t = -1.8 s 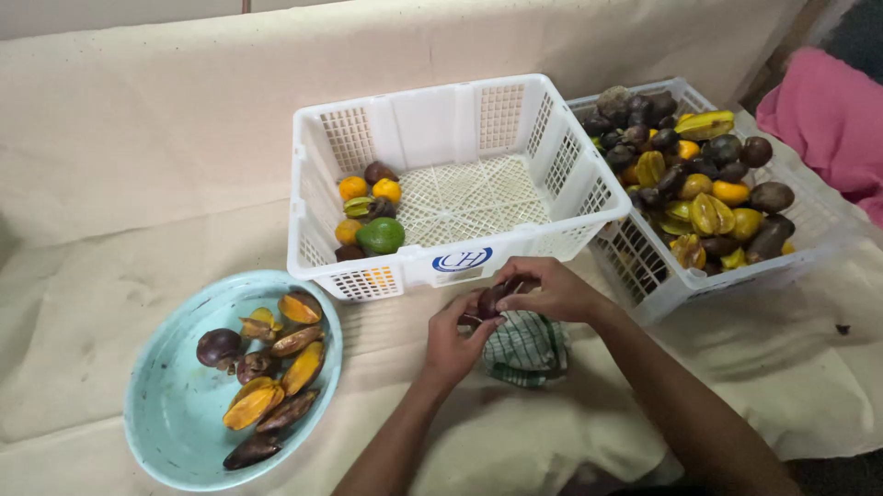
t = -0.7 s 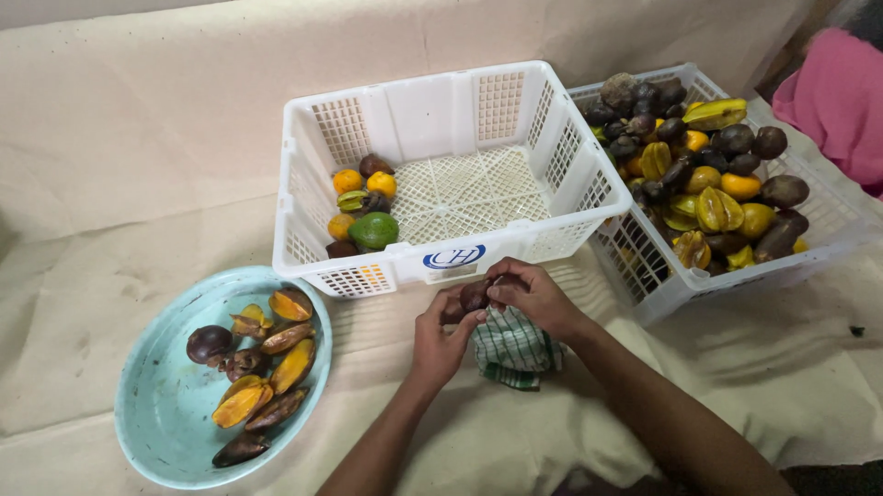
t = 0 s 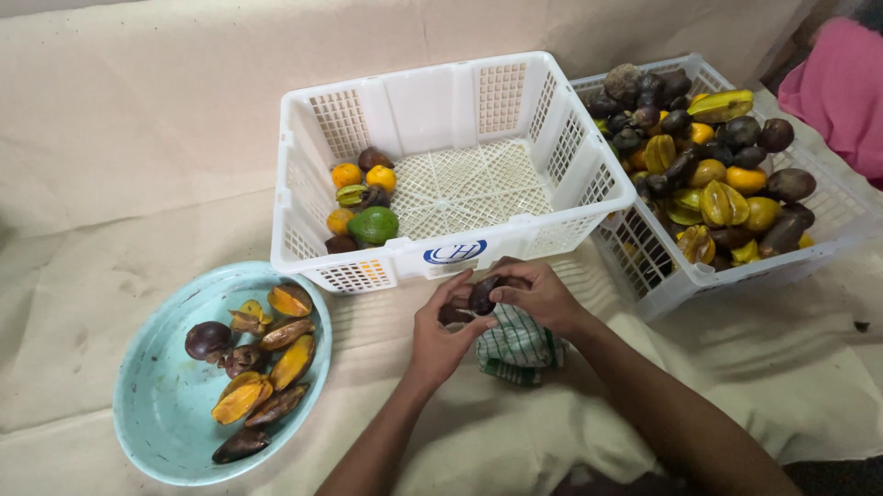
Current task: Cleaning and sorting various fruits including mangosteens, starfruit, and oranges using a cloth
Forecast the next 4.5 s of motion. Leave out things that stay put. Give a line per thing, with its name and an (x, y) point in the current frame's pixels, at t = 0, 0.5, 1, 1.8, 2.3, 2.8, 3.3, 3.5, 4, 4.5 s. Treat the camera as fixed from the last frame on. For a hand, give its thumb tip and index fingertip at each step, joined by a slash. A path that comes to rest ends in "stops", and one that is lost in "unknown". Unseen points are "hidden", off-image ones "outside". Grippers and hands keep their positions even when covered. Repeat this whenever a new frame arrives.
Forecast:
small dark purple fruit: (484, 293) (447, 274) (444, 273) (470, 289) (481, 294) (477, 292) (474, 289) (472, 288) (474, 290) (478, 295)
green and white checked cloth: (519, 343) (491, 340) (496, 336) (501, 287) (513, 282) (510, 289) (517, 287) (492, 307) (517, 289) (513, 285)
left hand: (496, 317)/(469, 269) (445, 285)/(441, 270) (436, 284)/(438, 269) (466, 303)/(462, 277) (471, 308)/(470, 282) (469, 306)/(467, 280) (471, 307)/(463, 275) (477, 311)/(465, 274) (480, 311)/(465, 274) (482, 314)/(469, 280)
right hand: (488, 293)/(481, 281) (483, 371)/(476, 310) (486, 336)/(476, 320) (495, 291)/(482, 271) (508, 281)/(495, 260) (509, 291)/(497, 266) (514, 285)/(501, 261) (485, 312)/(470, 294) (513, 291)/(502, 270) (512, 285)/(497, 266)

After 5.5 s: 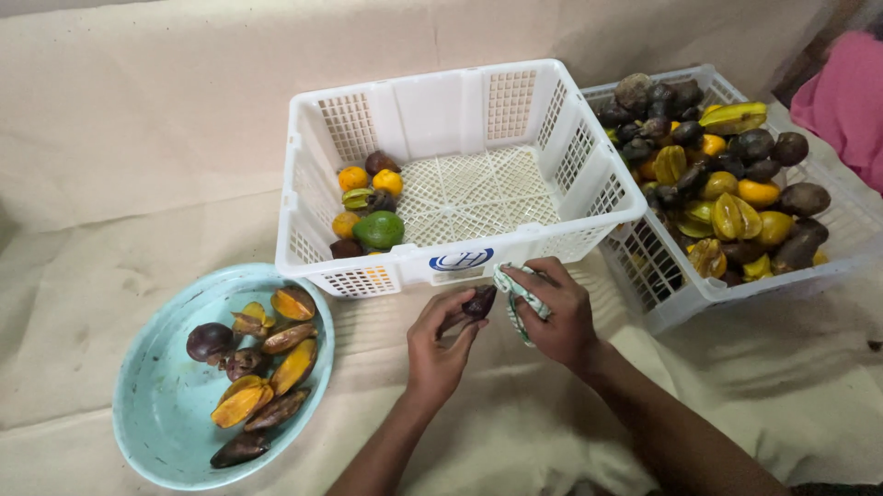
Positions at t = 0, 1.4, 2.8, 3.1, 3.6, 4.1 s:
green and white checked cloth: (519, 296) (506, 313) (495, 328) (515, 301) stops
right hand: (518, 292)/(502, 272) (497, 307)/(483, 284) (490, 335)/(477, 316) (521, 300)/(500, 279) stops

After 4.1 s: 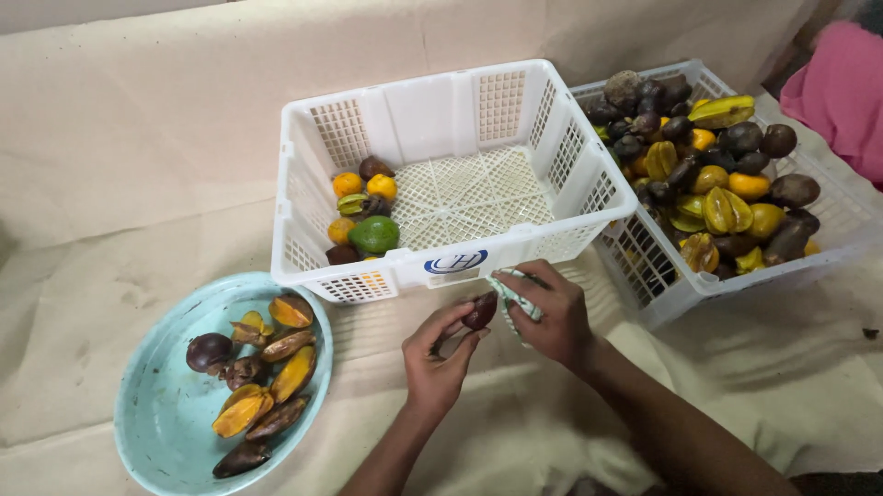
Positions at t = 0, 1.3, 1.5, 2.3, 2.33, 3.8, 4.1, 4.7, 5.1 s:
small dark purple fruit: (480, 310) (467, 298) (474, 300) (473, 301) (475, 303) (468, 306) (480, 310) (477, 301) (484, 313)
green and white checked cloth: (513, 300) (511, 324) (509, 322) (502, 335) (495, 341) (506, 326) (502, 357) stops
left hand: (482, 332)/(471, 307) (475, 318)/(447, 281) (482, 319)/(461, 283) (464, 320)/(471, 297) (464, 321)/(469, 295) (461, 322)/(460, 288) (481, 325)/(476, 290) (473, 318)/(455, 289) (481, 325)/(473, 302)
right hand: (519, 296)/(498, 274) (500, 296)/(484, 280) (500, 298)/(485, 277) (496, 344)/(487, 323) (493, 345)/(482, 326) (487, 322)/(486, 288) (496, 310)/(486, 275) (497, 306)/(485, 282) (492, 323)/(477, 295)

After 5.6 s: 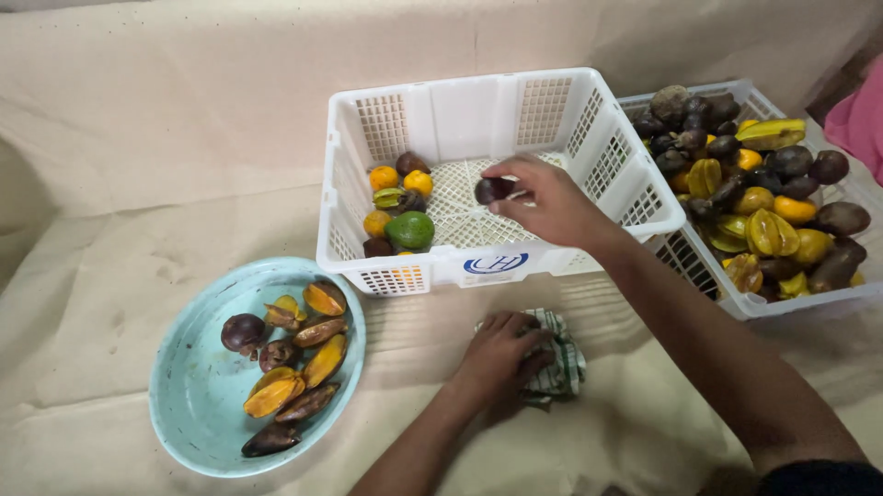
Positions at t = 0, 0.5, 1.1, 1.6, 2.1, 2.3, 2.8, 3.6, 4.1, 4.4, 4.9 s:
small dark purple fruit: (493, 190) (448, 163) stops
small orange: (753, 201) (753, 201) (753, 201) (753, 201) (753, 201) (753, 201) (753, 201) (781, 172) (551, 303) (510, 304) (513, 309)
left hand: (548, 355)/(548, 336) (550, 355)/(548, 344) (546, 351)/(543, 336) (546, 356)/(535, 330) (528, 357)/(525, 334) (533, 350)/(531, 328) (543, 349)/(538, 328) (545, 349)/(538, 325) (498, 315)/(497, 290) (508, 311)/(501, 285) (515, 318)/(507, 296)
right hand: (492, 206)/(484, 171) (450, 161)/(452, 155) (447, 147)/(444, 124) (537, 334)/(533, 317) (527, 356)/(521, 320) (536, 347)/(531, 317) (775, 177)/(771, 170) (768, 177)/(795, 165) (549, 329)/(551, 278) (517, 327)/(521, 282) (519, 332)/(525, 286)

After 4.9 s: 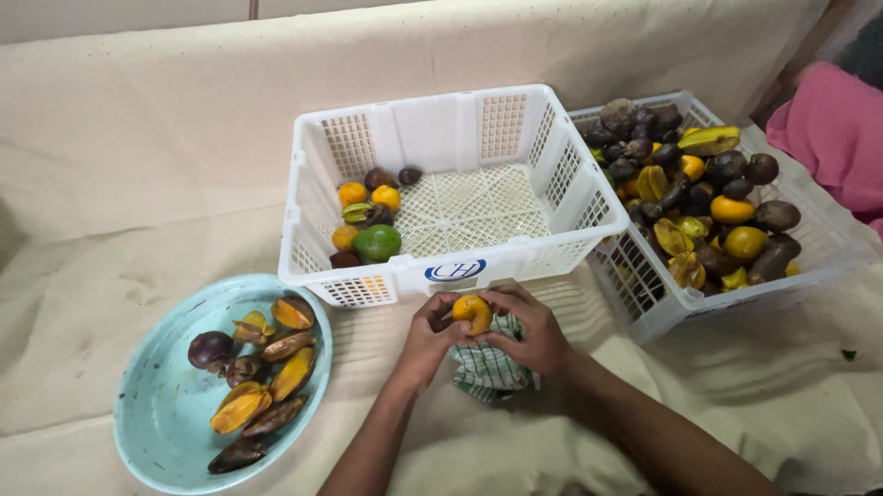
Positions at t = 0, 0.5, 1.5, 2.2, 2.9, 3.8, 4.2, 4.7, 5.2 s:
green and white checked cloth: (494, 364) (475, 354) (496, 364) (496, 364) (496, 364) (481, 356) (470, 361) (488, 341) (497, 341)
small orange: (470, 314) (452, 306) (476, 313) (477, 314) (480, 312) (452, 305) (450, 302) (465, 314) (469, 318)
left hand: (474, 323)/(467, 303) (447, 309)/(446, 297) (477, 330)/(480, 303) (490, 339)/(471, 296) (482, 332)/(469, 301) (444, 309)/(446, 296) (444, 312)/(438, 287) (459, 323)/(462, 299) (471, 334)/(469, 303)
right hand: (476, 336)/(479, 291) (470, 389)/(467, 333) (483, 333)/(479, 287) (488, 324)/(481, 314) (481, 339)/(484, 290) (477, 384)/(467, 330) (479, 383)/(457, 357) (487, 354)/(474, 336) (494, 357)/(480, 329)

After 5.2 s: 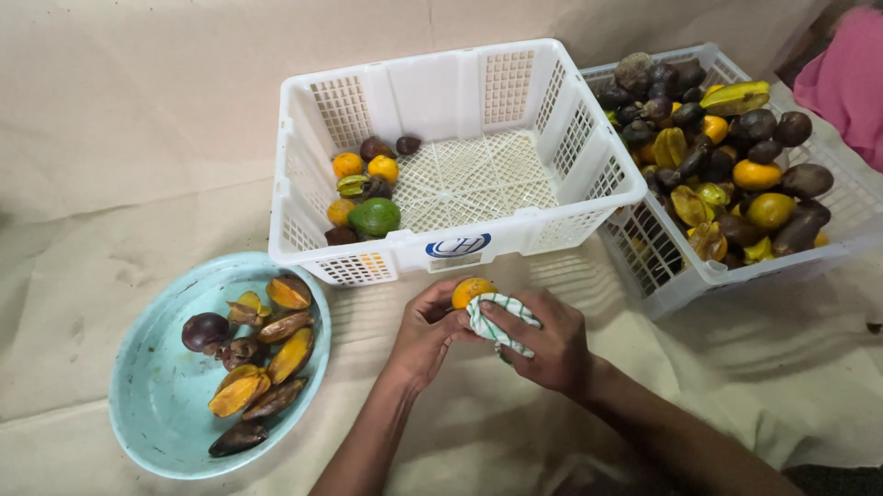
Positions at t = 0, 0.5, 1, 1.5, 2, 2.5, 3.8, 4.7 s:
green and white checked cloth: (502, 321) (535, 288) (523, 297) (526, 308) (514, 315) (530, 298) (519, 301) (507, 315)
small orange: (472, 296) (473, 298) (495, 316) (491, 315) (480, 300) (480, 295) (478, 307) (479, 294)
left hand: (474, 313)/(472, 280) (474, 316)/(466, 273) (497, 337)/(491, 288) (494, 339)/(488, 295) (477, 315)/(483, 280) (471, 306)/(481, 272) (466, 304)/(480, 282) (464, 302)/(481, 278)
right hand: (498, 337)/(484, 309) (529, 284)/(516, 257) (519, 296)/(503, 280) (519, 309)/(504, 288) (510, 327)/(498, 299) (522, 293)/(513, 278) (516, 302)/(501, 277) (505, 334)/(493, 295)

